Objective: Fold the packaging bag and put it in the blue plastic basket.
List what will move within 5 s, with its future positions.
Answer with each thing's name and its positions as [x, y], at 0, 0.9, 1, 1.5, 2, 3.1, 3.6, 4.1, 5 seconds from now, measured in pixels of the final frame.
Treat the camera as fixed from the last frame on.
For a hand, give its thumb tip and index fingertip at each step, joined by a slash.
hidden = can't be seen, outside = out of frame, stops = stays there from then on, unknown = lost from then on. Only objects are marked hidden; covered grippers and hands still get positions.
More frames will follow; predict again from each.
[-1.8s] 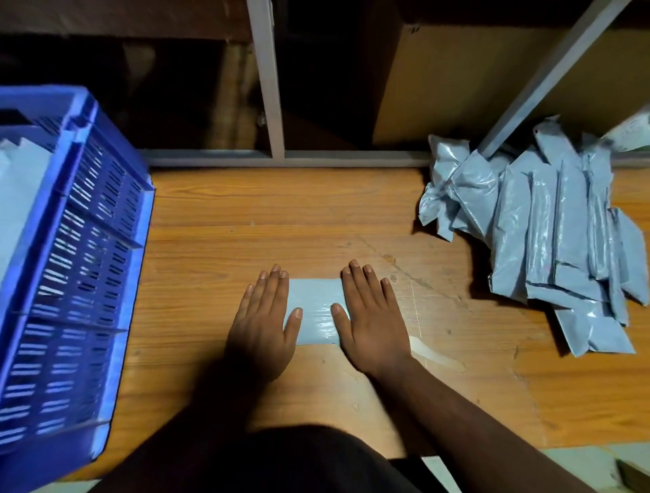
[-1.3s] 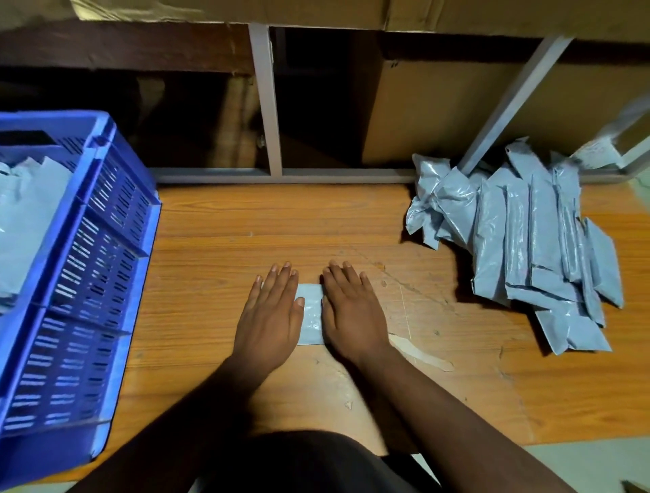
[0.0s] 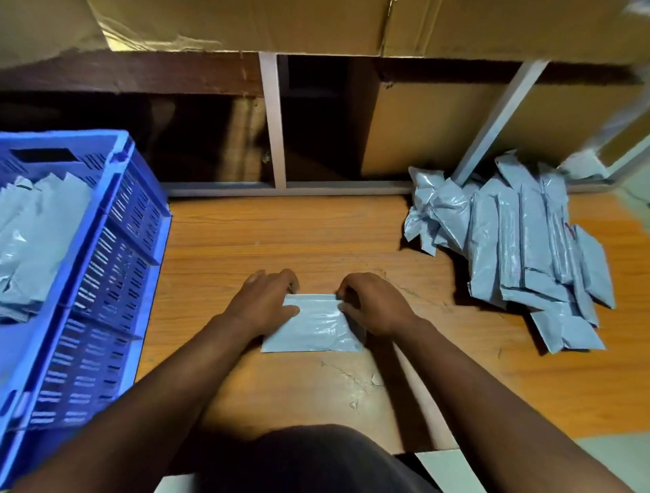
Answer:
grey plastic packaging bag: [314, 323] [320, 298] [318, 299] [315, 296] [318, 301] [319, 300] [320, 299] [325, 287] [326, 302]
left hand: [300, 308]/[296, 287] [304, 297]/[304, 288] [311, 286]/[308, 268] [307, 291]/[305, 269] [303, 299]/[287, 274] [307, 295]/[296, 267] [294, 291]/[287, 274] [300, 262]/[302, 261] [319, 299]/[314, 276]
right hand: [340, 306]/[342, 294] [348, 297]/[342, 270] [329, 285]/[329, 261] [322, 290]/[327, 266] [338, 291]/[348, 264] [333, 298]/[344, 269] [341, 297]/[351, 268] [347, 279]/[346, 255] [330, 300]/[326, 278]

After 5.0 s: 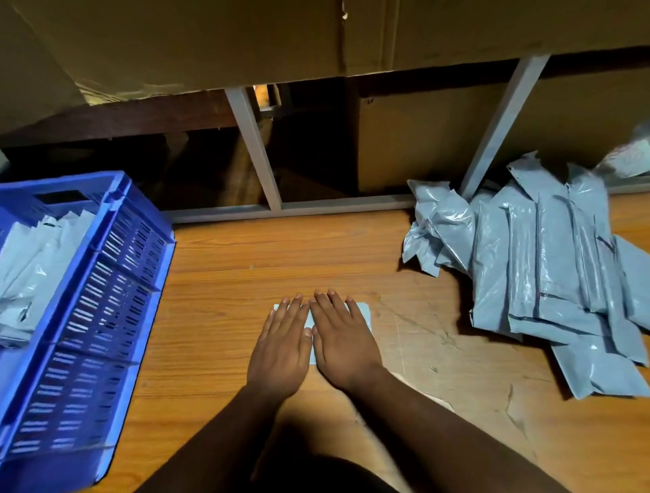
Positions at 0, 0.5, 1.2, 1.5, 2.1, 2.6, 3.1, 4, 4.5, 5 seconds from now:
grey plastic packaging bag: [313, 331] [321, 336] [304, 355] [194, 311] outside [6, 256] [25, 270] [92, 252] [101, 245] [68, 282]
stack of folded grey bags: [37, 274] [37, 274] [37, 274] [37, 274] [54, 283] [46, 281] [60, 271] [86, 270] [95, 269] [72, 272]
left hand: [304, 329]/[303, 303] [301, 339]/[283, 306] [284, 349]/[283, 340] [166, 311]/[170, 284] [11, 294]/outside [78, 312]/[85, 290] [30, 311]/[31, 283] [36, 280]/[5, 253] [42, 271]/[11, 245] [7, 261]/outside
right hand: [316, 330]/[315, 305] [332, 340]/[358, 297] [323, 357]/[339, 306] [225, 320]/[226, 308] outside outside/[27, 240] [4, 317]/[30, 315] [62, 254]/[103, 240] [67, 249]/[100, 236] [40, 246]/[60, 247]

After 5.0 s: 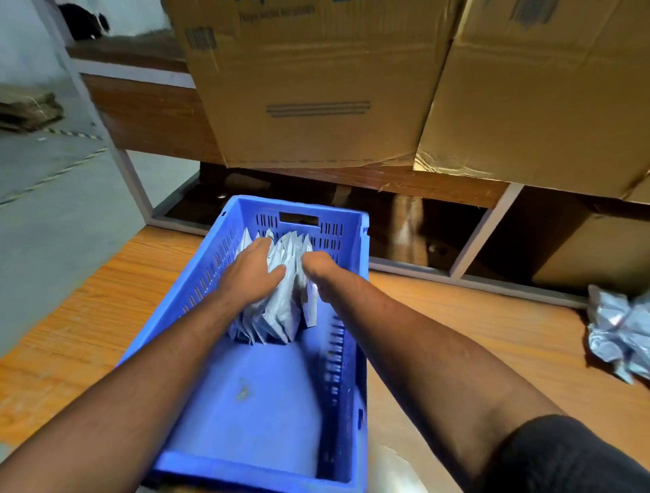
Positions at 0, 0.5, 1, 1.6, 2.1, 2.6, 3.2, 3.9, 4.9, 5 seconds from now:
grey plastic packaging bag: outside outside outside outside outside [550, 419] [521, 422] [526, 424] stops
left hand: [282, 266]/[269, 241] [506, 303]/[513, 283] outside outside outside [538, 431]/[537, 410] [523, 412]/[499, 382] [525, 414]/[499, 377] [529, 418]/[513, 387] [530, 419]/[515, 388]
right hand: [308, 261]/[305, 263] [535, 316]/[528, 303] outside outside outside [576, 459]/[564, 449] [533, 409]/[519, 384] [546, 416]/[539, 386] [537, 413]/[525, 384] [537, 414]/[525, 385]

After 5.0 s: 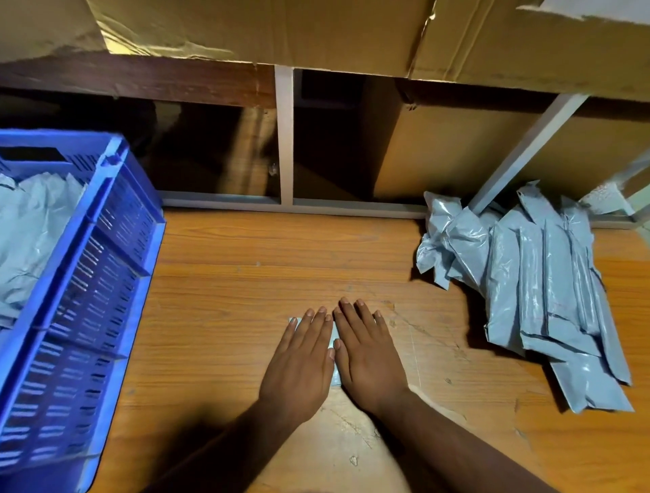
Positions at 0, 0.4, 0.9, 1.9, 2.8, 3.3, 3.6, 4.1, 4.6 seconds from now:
grey plastic packaging bag: [333, 351] [333, 349] [333, 362] [331, 337] [339, 335] [334, 351] [341, 310] [335, 330] [331, 325]
left hand: [329, 349]/[324, 317] [329, 348]/[319, 315] [319, 341]/[312, 313] [327, 329]/[325, 308] [323, 341]/[306, 308] [308, 316]/[311, 308] [311, 302]/[315, 298] [320, 323]/[323, 302] [324, 328]/[313, 294]
right hand: [340, 340]/[339, 311] [344, 340]/[346, 308] [351, 349]/[361, 306] [334, 327]/[334, 305] [359, 341]/[373, 310] [346, 326]/[352, 313] [365, 303]/[368, 300] [350, 317]/[345, 298] [341, 319]/[348, 288]

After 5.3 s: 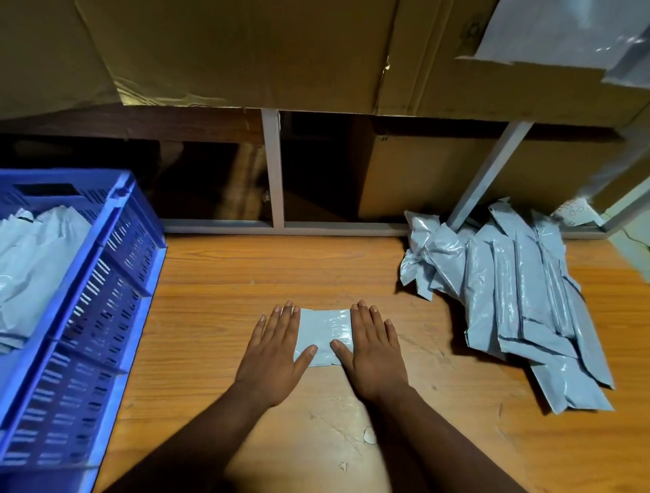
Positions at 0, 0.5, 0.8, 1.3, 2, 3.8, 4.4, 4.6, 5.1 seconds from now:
grey plastic packaging bag: [324, 336] [319, 344] [319, 346] [235, 299] [13, 241] [88, 281] [64, 264] [68, 257] [74, 258]
stack of folded grey bags: [36, 272] [36, 272] [36, 272] [36, 272] outside outside [9, 277] stops
left hand: [312, 345]/[294, 308] [310, 343]/[295, 305] [303, 346]/[307, 333] [204, 297]/[189, 244] [61, 318]/[55, 252] [41, 302]/[45, 261] [2, 271]/outside [6, 268]/outside [7, 273]/outside
right hand: [338, 338]/[356, 304] [344, 358]/[349, 299] [348, 342]/[346, 328] [251, 298]/[257, 292] [19, 236]/[40, 189] [72, 283]/[105, 275] [24, 269]/[80, 247] [29, 267]/[78, 244] [25, 273]/[74, 245]

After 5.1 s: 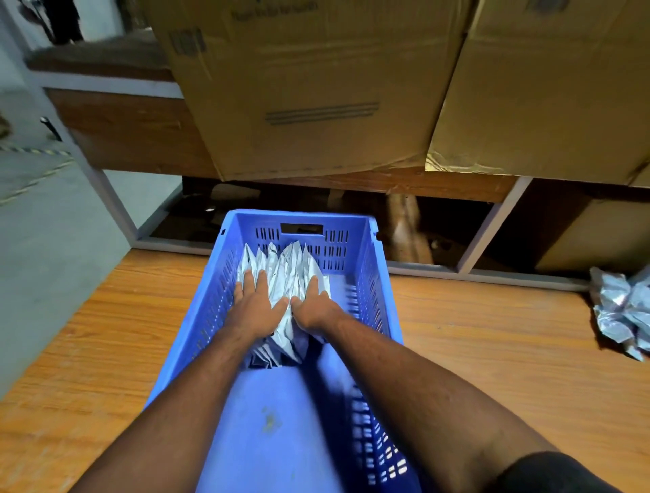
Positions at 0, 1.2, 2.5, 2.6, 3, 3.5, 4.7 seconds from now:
long grey plastic packaging bag: hidden hidden outside outside outside [573, 409] [543, 403]
left hand: [287, 296]/[260, 269] [537, 327]/[528, 306] outside outside outside [581, 444]/[544, 409] [535, 395]/[515, 369]
right hand: [293, 297]/[316, 276] [589, 338]/[575, 327] outside outside outside [622, 433]/[591, 414] [545, 395]/[528, 366]

